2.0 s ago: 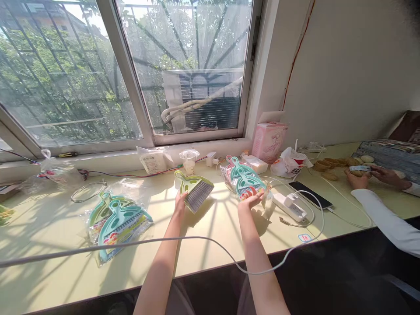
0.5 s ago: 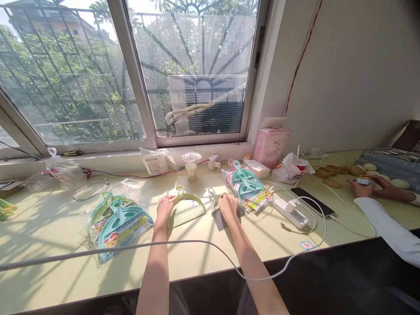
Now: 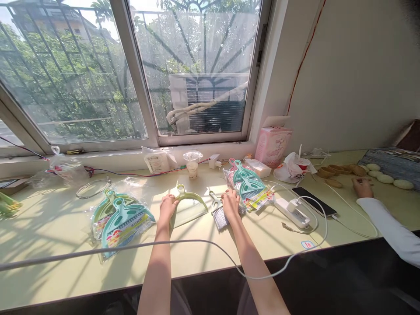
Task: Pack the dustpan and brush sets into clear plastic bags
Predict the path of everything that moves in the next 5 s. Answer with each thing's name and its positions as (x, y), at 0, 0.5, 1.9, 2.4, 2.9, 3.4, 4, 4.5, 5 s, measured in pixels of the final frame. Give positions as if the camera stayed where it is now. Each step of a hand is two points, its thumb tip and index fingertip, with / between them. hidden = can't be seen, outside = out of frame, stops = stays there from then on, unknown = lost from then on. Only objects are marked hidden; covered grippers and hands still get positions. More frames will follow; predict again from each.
green dustpan: (187, 206) (177, 189) (205, 203) (191, 189) (197, 192) (200, 195) (199, 192) (201, 192) (204, 193)
green hand brush: (220, 212) (210, 227) (207, 202) (195, 192) (201, 197) (201, 199) (201, 196) (203, 195) (206, 196)
colorful label card: (260, 201) (260, 201) (260, 201) (264, 196) (255, 198) (218, 193) (203, 200) (205, 199) (207, 200)
left hand: (182, 197)/(176, 199) (165, 182)/(170, 185) (206, 199)/(205, 196) (191, 189)/(187, 189) (198, 193)/(192, 192) (196, 188)/(196, 191) (200, 198)/(196, 192) (201, 197)/(197, 187) (203, 199)/(199, 187)
right hand: (223, 199)/(218, 200) (201, 208)/(205, 209) (215, 189)/(212, 189) (247, 196)/(254, 188) (234, 196)/(229, 187) (214, 192)/(211, 193) (211, 198)/(206, 198) (205, 197)/(205, 195) (207, 198)/(211, 194)

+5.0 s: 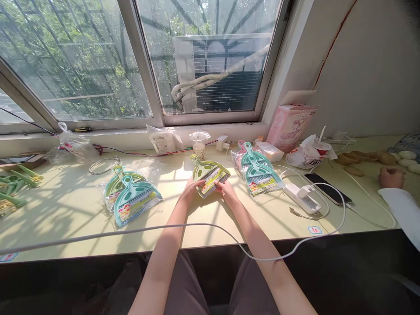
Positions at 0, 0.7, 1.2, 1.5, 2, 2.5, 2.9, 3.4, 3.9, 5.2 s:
left hand: (208, 180)/(204, 168) (209, 184)/(205, 172) (209, 184)/(207, 169) (209, 184)/(207, 169) (208, 182)/(206, 169) (207, 181)/(204, 170) (207, 179)/(203, 169) (208, 181)/(205, 171) (206, 179)/(202, 168) (179, 178)/(182, 179)
right hand: (212, 179)/(216, 176) (223, 178)/(222, 170) (219, 178)/(219, 180) (216, 176)/(217, 179) (220, 176)/(225, 169) (220, 180)/(222, 173) (220, 180)/(222, 173) (220, 181)/(222, 174) (223, 171)/(225, 171) (212, 177)/(218, 177)

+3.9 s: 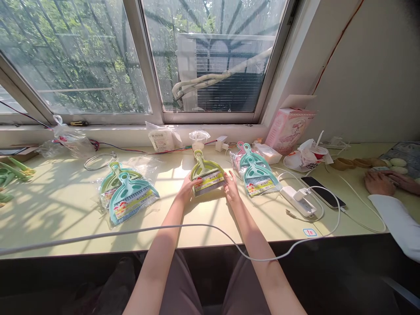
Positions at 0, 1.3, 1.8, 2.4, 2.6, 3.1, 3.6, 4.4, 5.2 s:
green dustpan: (207, 175) (210, 171) (211, 172) (205, 186) (203, 184) (202, 183) (204, 171) (207, 171) (209, 171)
green hand brush: (208, 179) (211, 173) (212, 175) (208, 187) (206, 185) (204, 185) (206, 175) (209, 174) (210, 173)
clear plastic bag: hidden (178, 174) (179, 178) (178, 178) (178, 172) (192, 173) (202, 167) (207, 169) (209, 173)
left hand: (204, 179)/(201, 168) (178, 178)/(180, 178) (191, 183)/(190, 178) (176, 178)/(178, 180) (177, 178)/(182, 178) (196, 183)/(202, 180) (199, 173)/(198, 168) (206, 182)/(203, 176) (209, 191)/(212, 182)
right hand: (222, 172)/(224, 171) (211, 177)/(216, 177) (215, 177)/(218, 176) (213, 188)/(216, 184) (208, 187)/(211, 184) (200, 188)/(206, 184) (206, 181)/(211, 180) (217, 175)/(216, 178) (211, 179)/(213, 174)

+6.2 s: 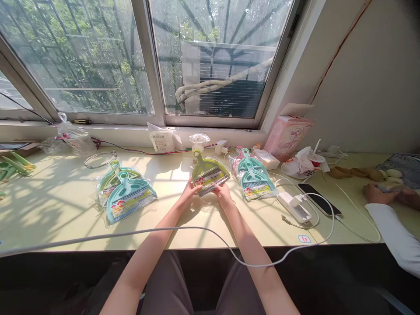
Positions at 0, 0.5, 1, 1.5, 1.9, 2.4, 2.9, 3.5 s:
green dustpan: (208, 172) (208, 173) (202, 172) (199, 178) (202, 178) (206, 177) (204, 177) (200, 178)
green hand brush: (209, 176) (209, 176) (203, 175) (200, 181) (204, 180) (207, 180) (204, 181) (201, 181)
colorful label card: (211, 179) (210, 180) (204, 178) (201, 186) (205, 185) (207, 184) (204, 185) (201, 185)
clear plastic bag: (209, 179) (209, 179) (203, 179) (199, 182) (203, 181) (206, 180) (204, 179) (200, 179)
left hand: (205, 185)/(201, 175) (207, 186)/(203, 180) (199, 182)/(197, 178) (195, 188)/(192, 184) (200, 191)/(197, 187) (203, 197)/(198, 173) unknown

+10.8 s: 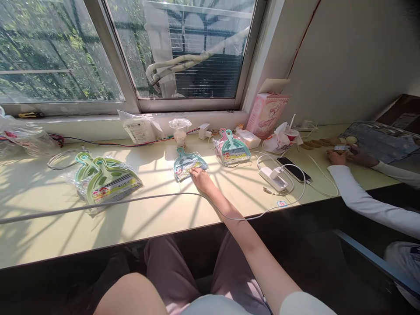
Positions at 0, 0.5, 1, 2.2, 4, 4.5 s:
teal dustpan and brush set: (188, 164) (189, 165) (189, 165) (177, 161) (183, 169) (189, 181)
colorful label card: (190, 171) (190, 172) (191, 171) (252, 158) (257, 164) (257, 164)
clear plastic bag: (188, 167) (189, 167) (189, 168) (179, 166) (164, 164) hidden
right hand: (194, 175)/(188, 173) (194, 176)/(189, 172) (194, 177)/(188, 171) (241, 157)/(241, 149) (195, 166)/(201, 169) (199, 169)/(200, 170)

